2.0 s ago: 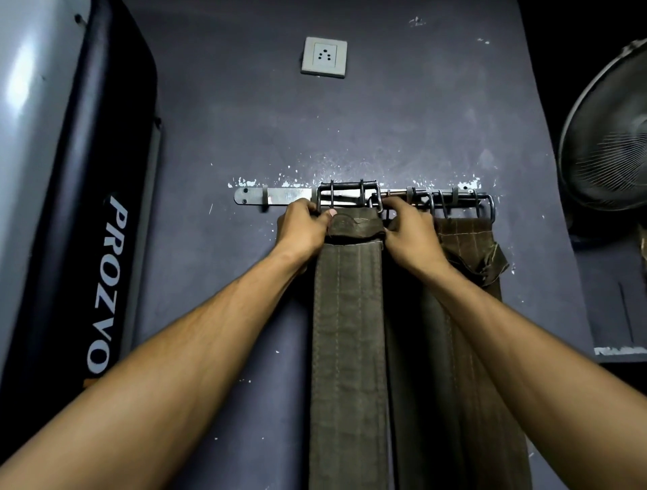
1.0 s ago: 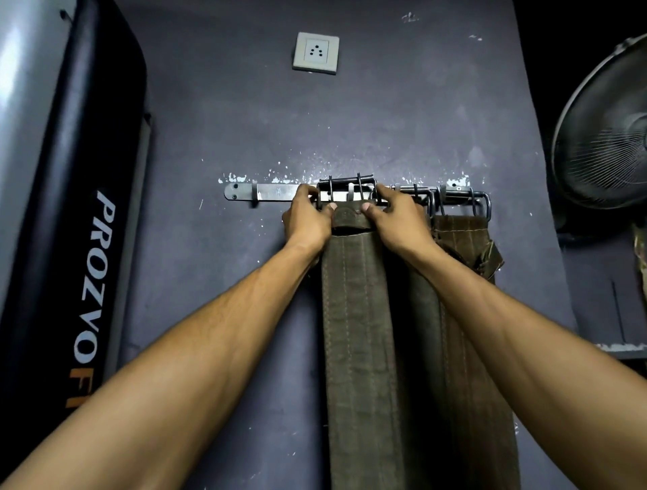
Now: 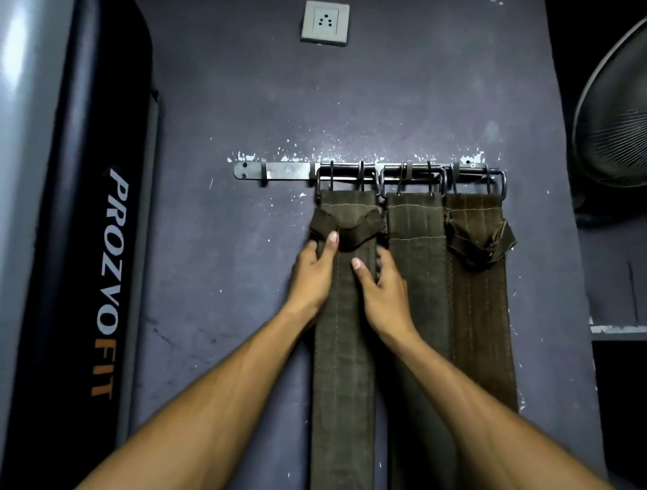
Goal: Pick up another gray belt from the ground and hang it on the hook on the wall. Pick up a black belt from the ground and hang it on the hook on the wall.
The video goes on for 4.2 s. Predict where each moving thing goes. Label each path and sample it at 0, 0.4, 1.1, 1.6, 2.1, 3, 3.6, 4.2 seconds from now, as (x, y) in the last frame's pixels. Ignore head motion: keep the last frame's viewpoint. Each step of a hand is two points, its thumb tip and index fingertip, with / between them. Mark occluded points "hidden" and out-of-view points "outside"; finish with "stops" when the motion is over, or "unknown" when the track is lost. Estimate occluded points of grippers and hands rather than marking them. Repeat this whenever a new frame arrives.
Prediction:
gray-olive weightlifting belt: (344, 374) (363, 427) (369, 484) outside outside outside stops
left hand: (335, 237)/(335, 242) (343, 281)/(349, 291) outside outside outside unknown
right hand: (354, 260)/(362, 248) (363, 285)/(355, 287) (373, 475)/(365, 467) outside outside outside unknown

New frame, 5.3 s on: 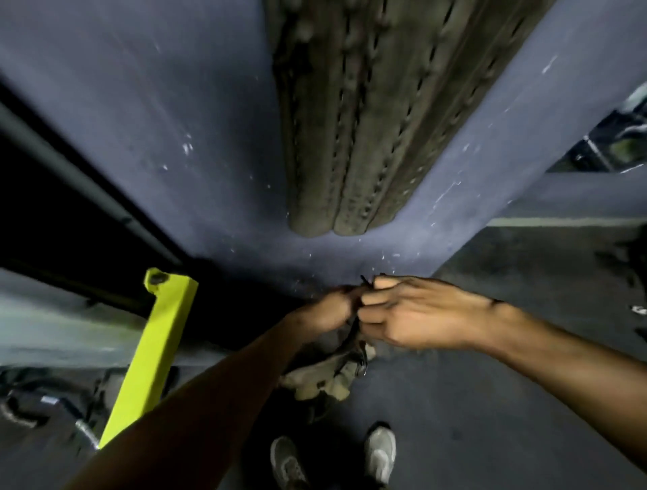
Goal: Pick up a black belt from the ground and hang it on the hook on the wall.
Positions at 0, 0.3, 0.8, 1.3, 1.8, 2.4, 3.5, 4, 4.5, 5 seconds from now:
left hand: (344, 277)/(366, 300) (402, 238)/(423, 238) unknown
right hand: (374, 327)/(383, 334) (496, 232)/(503, 243) unknown

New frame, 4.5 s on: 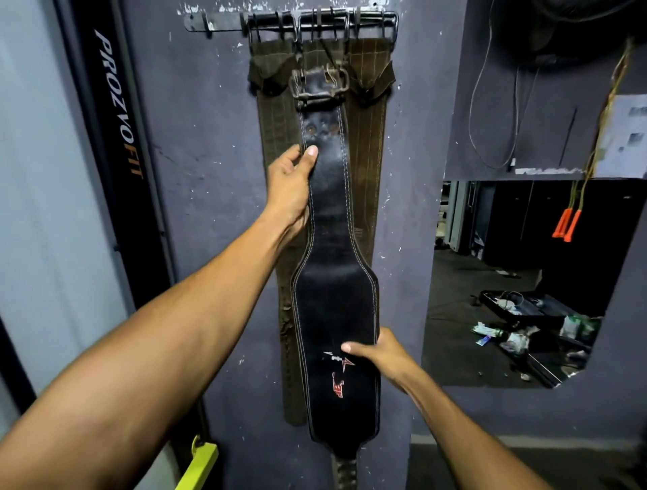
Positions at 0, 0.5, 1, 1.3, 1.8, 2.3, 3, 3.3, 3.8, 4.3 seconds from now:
black leather belt with red logo: (337, 333) (310, 336) (278, 277) (268, 245) (243, 211) (254, 200) (256, 203) (255, 206) (255, 222) (256, 232)
left hand: (316, 159)/(322, 157) (294, 153)/(303, 156) (269, 145)/(279, 147) (239, 99)/(247, 104) (209, 38)/(215, 62) (214, 2)/(221, 25) (222, 16)/(214, 36) (222, 37)/(230, 59) (239, 98)/(243, 109) (246, 154)/(251, 164)
right hand: (341, 343)/(344, 326) (328, 203)/(329, 191) (285, 65)/(288, 68) (274, 52)/(266, 64) (220, 39)/(224, 25) outside/(250, 4) (257, 19)/(256, 22) (243, 37)/(255, 45) (234, 71)/(256, 78) (240, 138)/(244, 133)

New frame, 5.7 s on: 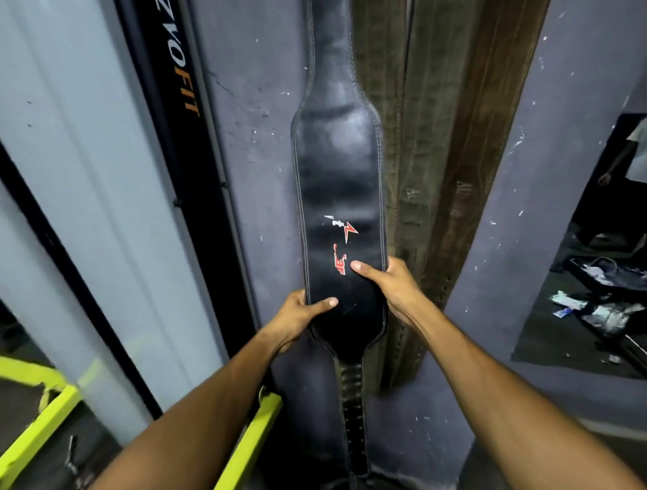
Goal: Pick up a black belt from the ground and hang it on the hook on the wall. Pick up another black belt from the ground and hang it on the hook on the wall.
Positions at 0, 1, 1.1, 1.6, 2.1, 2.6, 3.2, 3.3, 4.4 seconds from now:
black leather belt with red logo: (340, 202) (302, 164) stops
black leather USI belt: hidden (334, 479) (334, 479) (334, 479) (334, 479) (334, 479) outside outside (396, 468)
left hand: (336, 303)/(337, 291) (319, 395)/(307, 383) (325, 414)/(320, 404) (360, 468)/(355, 448) (393, 475)/(386, 465) outside/(395, 486) outside outside (406, 392)/(406, 395)
right hand: (352, 267)/(352, 256) (344, 398)/(359, 378) (348, 418)/(362, 400) (403, 462)/(411, 461) (429, 485)/(431, 483) outside outside outside (419, 432)/(413, 406)

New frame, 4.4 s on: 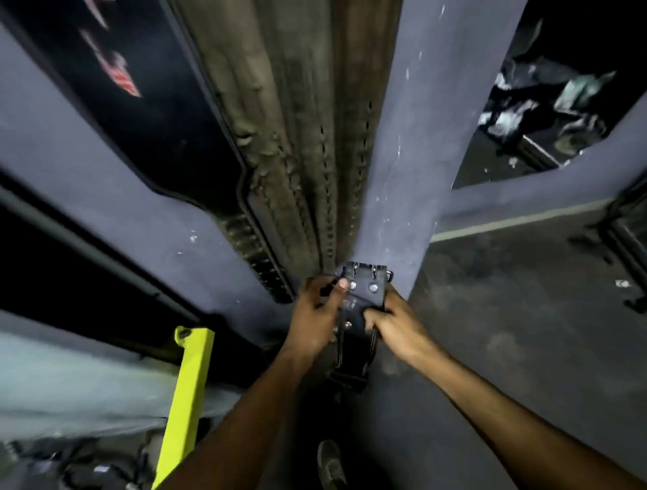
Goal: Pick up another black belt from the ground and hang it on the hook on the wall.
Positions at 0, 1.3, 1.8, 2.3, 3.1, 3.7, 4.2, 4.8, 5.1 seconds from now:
black leather USI belt: (352, 364) (181, 303) (245, 275) (312, 231) (317, 288) (267, 252) (233, 236) (220, 324) (200, 267)

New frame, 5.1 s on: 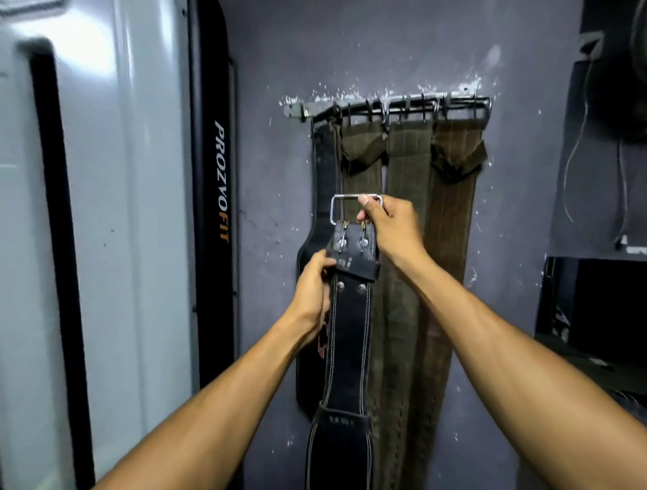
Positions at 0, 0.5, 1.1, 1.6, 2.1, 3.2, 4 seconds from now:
black leather USI belt: (341, 445) (309, 334) (285, 261) (300, 266) (289, 277) (295, 286) (294, 290)
left hand: (334, 258)/(350, 255) (288, 159)/(297, 173) (282, 107)/(290, 122) (286, 120)/(289, 137) (294, 170)/(304, 175) (286, 285)/(293, 280) (280, 435)/(282, 407)
right hand: (362, 196)/(359, 219) (311, 144)/(323, 168) (298, 98)/(321, 109) (316, 109)/(317, 106) (303, 165)/(307, 180) (294, 270)/(307, 252) (281, 394)/(287, 372)

